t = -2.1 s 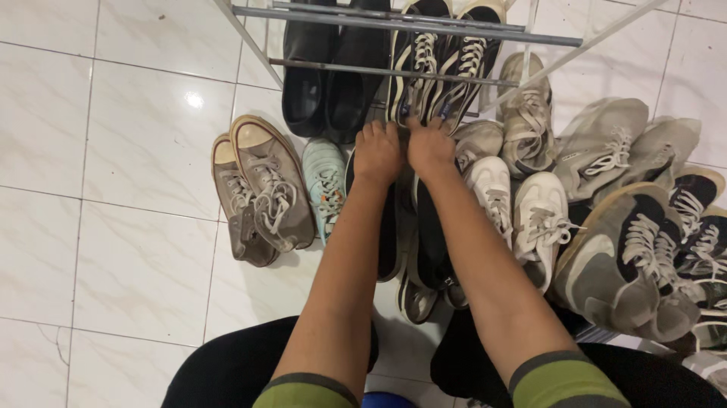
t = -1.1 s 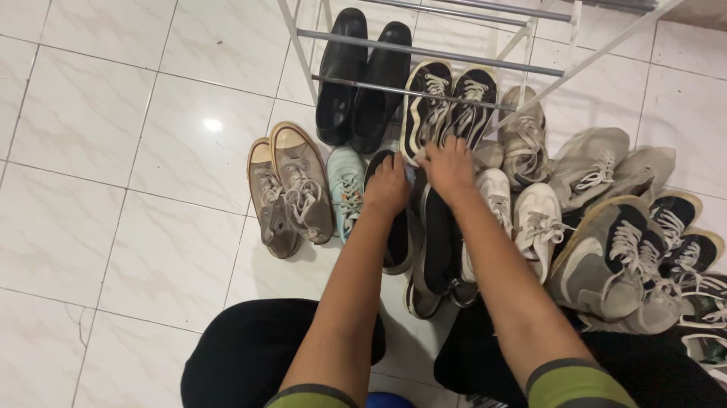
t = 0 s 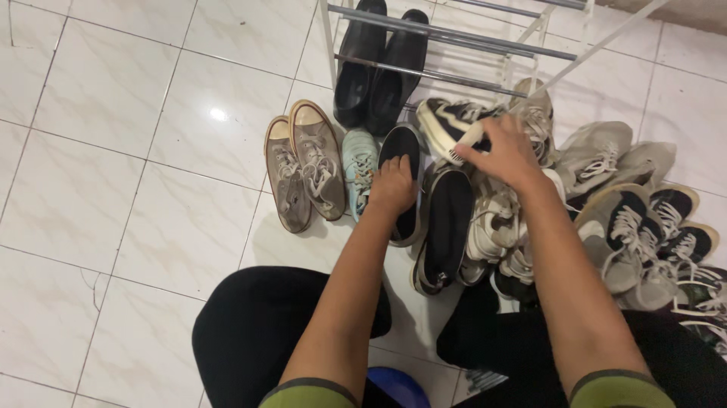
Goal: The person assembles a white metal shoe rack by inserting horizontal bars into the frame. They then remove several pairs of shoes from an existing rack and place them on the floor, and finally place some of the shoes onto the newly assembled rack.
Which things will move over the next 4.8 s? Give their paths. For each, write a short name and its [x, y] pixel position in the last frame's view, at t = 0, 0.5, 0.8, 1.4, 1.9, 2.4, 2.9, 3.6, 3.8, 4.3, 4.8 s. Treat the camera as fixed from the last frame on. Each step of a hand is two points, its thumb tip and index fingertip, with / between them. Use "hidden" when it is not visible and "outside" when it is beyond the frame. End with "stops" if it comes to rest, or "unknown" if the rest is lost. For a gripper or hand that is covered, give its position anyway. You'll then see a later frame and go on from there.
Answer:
black sneaker with white stripe: [446, 127] [421, 167] [348, 163] [219, 203] [214, 214] [219, 217] [199, 224] stops
black sneaker with white stripe: [486, 119] [476, 146] [397, 155] [251, 192] [247, 199] [247, 199] [234, 205] stops
black leather dress shoe: [359, 62] [359, 62] [359, 62] [359, 62] [359, 62] [359, 62] [359, 62] [359, 62] [350, 71] [350, 106] [343, 110]
black leather dress shoe: [399, 71] [399, 71] [399, 71] [399, 71] [399, 71] [399, 71] [399, 71] [399, 71] [392, 75] [397, 99] [391, 100]
left hand: [415, 182]/[404, 154] [412, 163]/[394, 173] [368, 185]/[339, 191] [243, 236]/[231, 228] [238, 246]/[215, 236] [250, 248]/[230, 240] [298, 182]/[282, 162] [345, 133]/[340, 120] [341, 134]/[338, 120] [346, 161]/[339, 147] [351, 162]/[337, 152]
right hand: [458, 153]/[481, 131] [429, 207]/[439, 177] [380, 238]/[375, 210] [278, 240]/[261, 234] [274, 252]/[267, 249] [275, 254]/[267, 246] [359, 193]/[364, 174] [374, 144]/[383, 134] [377, 138]/[387, 125] [390, 143]/[401, 125] [385, 143]/[397, 124]

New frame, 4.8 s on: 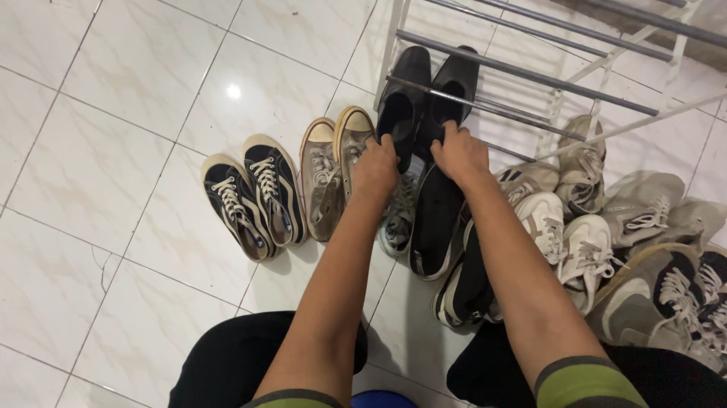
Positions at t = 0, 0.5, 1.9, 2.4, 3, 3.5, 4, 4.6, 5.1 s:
black leather dress shoe: [402, 104] [401, 118] [395, 134] [401, 146] [401, 146] [401, 146] [406, 148] [378, 168] [310, 170]
black leather dress shoe: [449, 100] [449, 105] [441, 122] [444, 127] [454, 123] [449, 123] [454, 143] [446, 164] [365, 172]
white shoe rack with metal bars: [545, 68] [545, 68] [545, 68] [545, 68] [549, 78] [554, 68] [531, 47] stops
left hand: [398, 159]/[386, 147] [399, 159]/[384, 144] [399, 178]/[381, 158] [396, 117]/[366, 82] [393, 91]/[389, 84] [399, 85]/[388, 74] [410, 186]/[393, 168] [381, 205]/[363, 185] [322, 199]/[296, 181]
right hand: [435, 143]/[449, 126] [449, 140]/[461, 122] [416, 170]/[431, 156] [486, 130]/[494, 117] [426, 167]/[441, 162] [426, 178]/[444, 176] [431, 193]/[452, 187] [427, 204]/[448, 196] [361, 200]/[384, 181]

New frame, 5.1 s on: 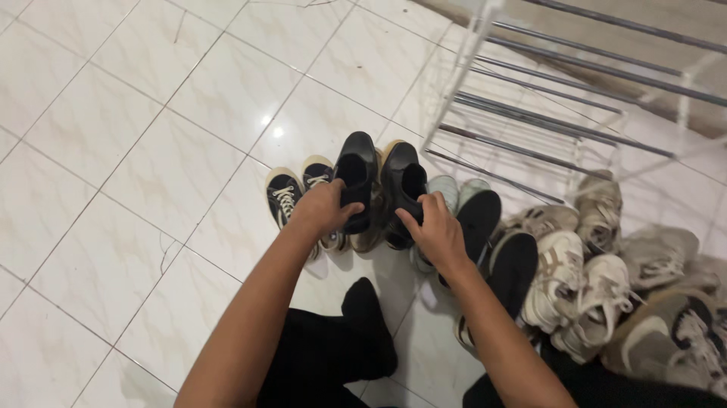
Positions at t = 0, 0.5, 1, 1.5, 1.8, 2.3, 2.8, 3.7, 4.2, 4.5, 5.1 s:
black leather dress shoe: [356, 181] [324, 129] [317, 95] [313, 91] [309, 93] [320, 109] stops
black leather dress shoe: [403, 190] [370, 119] [359, 84] [352, 80] [352, 82] [355, 96] stops
white shoe rack with metal bars: [574, 108] [574, 108] [574, 108] [574, 108] [574, 108] [574, 108] [574, 108] [584, 127] [585, 131] stops
gray metal rod: [608, 70] [608, 70] [608, 70] [608, 70] [608, 70] [608, 70] [608, 70] [595, 221] [619, 229] [618, 225] [614, 216]
left hand: [363, 207]/[341, 189] [345, 160]/[322, 152] [344, 145]/[324, 135] [338, 151]/[321, 139] [337, 151]/[319, 140] [345, 181]/[322, 151] [394, 171]/[381, 152] [437, 157]/[424, 151] [445, 153]/[443, 127] [449, 159]/[454, 126] [453, 139]/[440, 111]
right hand: [399, 212]/[421, 200] [357, 150]/[372, 136] [346, 129]/[359, 113] [351, 137]/[353, 106] [354, 135]/[359, 105] [368, 182]/[370, 169] [537, 97]/[556, 75] [498, 195]/[513, 181] [472, 185]/[478, 171] [473, 178]/[474, 170] [464, 167]/[472, 168]

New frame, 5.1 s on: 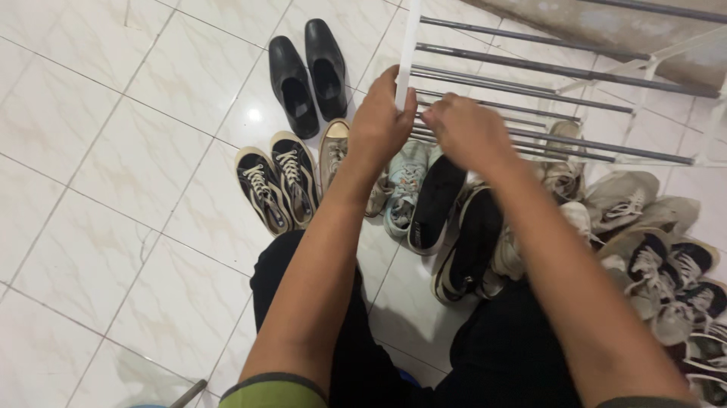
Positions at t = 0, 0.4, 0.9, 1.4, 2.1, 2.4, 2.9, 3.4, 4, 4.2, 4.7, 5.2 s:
white shoe rack with metal bars: [557, 85] [550, 86] [550, 83] [551, 78] [554, 78] [553, 79] [564, 82] [553, 81] [546, 83] [548, 83] [542, 79] [524, 87]
gray metal rod: [554, 138] [548, 138] [555, 134] [561, 132] [557, 133] [552, 130] [561, 143] [555, 129] [559, 122] [556, 124] [508, 114] [550, 128]
left hand: [413, 93]/[397, 67] [410, 96]/[399, 62] [427, 86]/[404, 58] [433, 79]/[411, 55] [428, 85]/[401, 58] [427, 81]/[400, 57] [435, 96]/[423, 98] [430, 109]/[413, 97] [407, 121]/[403, 102] [410, 109]/[400, 97] [398, 104]/[394, 87] [399, 114]/[373, 57]
right hand: [427, 119]/[436, 122] [423, 116]/[429, 116] [428, 108]/[442, 122] [431, 123]/[439, 119] [422, 127]/[434, 122] [424, 121]/[428, 119] [425, 120]/[442, 136] [425, 116]/[428, 110] [428, 103]/[436, 122] [427, 107]/[435, 117] [613, 148]/[626, 138] [684, 175]/[722, 131]

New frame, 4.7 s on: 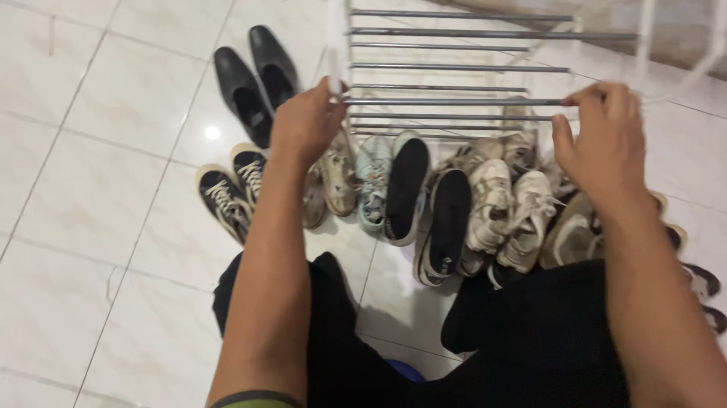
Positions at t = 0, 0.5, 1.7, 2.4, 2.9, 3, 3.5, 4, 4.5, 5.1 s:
white shoe rack with metal bars: [483, 62] [482, 72] [477, 78] [458, 74] [451, 65] [449, 65] [454, 61] [451, 70] [433, 63] [443, 64]
gray metal rod: [454, 102] [488, 111] [474, 127] [441, 148] [438, 162] [437, 163] [437, 152] [445, 139] [425, 164] [413, 173]
left hand: [344, 107]/[338, 91] [347, 118]/[309, 65] [525, 135]/[525, 124] [561, 145]/[563, 132] [567, 146]/[550, 151] [570, 145]/[554, 148] [556, 155]/[551, 146] [563, 158]/[561, 145] [548, 168]/[535, 159] [544, 140]/[533, 138]
right hand: [555, 122]/[566, 111] [626, 137]/[652, 91] [640, 133]/[640, 127] [596, 147]/[606, 122] [595, 165]/[591, 126] [597, 163]/[593, 125] [595, 163]/[589, 127] [588, 162]/[590, 134] [554, 166]/[568, 141] [568, 159]/[580, 134]

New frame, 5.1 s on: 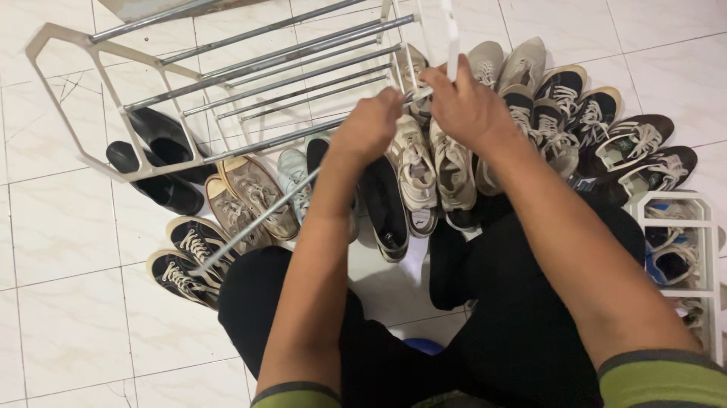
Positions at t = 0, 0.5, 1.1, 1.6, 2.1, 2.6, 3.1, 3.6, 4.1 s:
white shoe rack with metal bars: [256, 79] [277, 64] [308, 44] [314, 51] [321, 74] stops
gray metal rod: [298, 188] [291, 178] [257, 195] [242, 204] [238, 222] [232, 257] [308, 191] [232, 221] [244, 274]
left hand: [399, 97]/[392, 97] [390, 99]/[376, 102] [330, 112]/[324, 113] [316, 121]/[311, 123] [331, 168]/[327, 168] [318, 204]/[312, 200] [253, 225]/[239, 229] [161, 283]/[98, 284] [222, 321]/[219, 322]
right hand: [433, 101]/[427, 74] [445, 70]/[435, 48] [423, 4]/outside [422, 1]/outside [338, 173]/[331, 152] [324, 198]/[318, 193] [390, 157]/[390, 144] [272, 221]/[276, 213] [252, 277]/[258, 271]

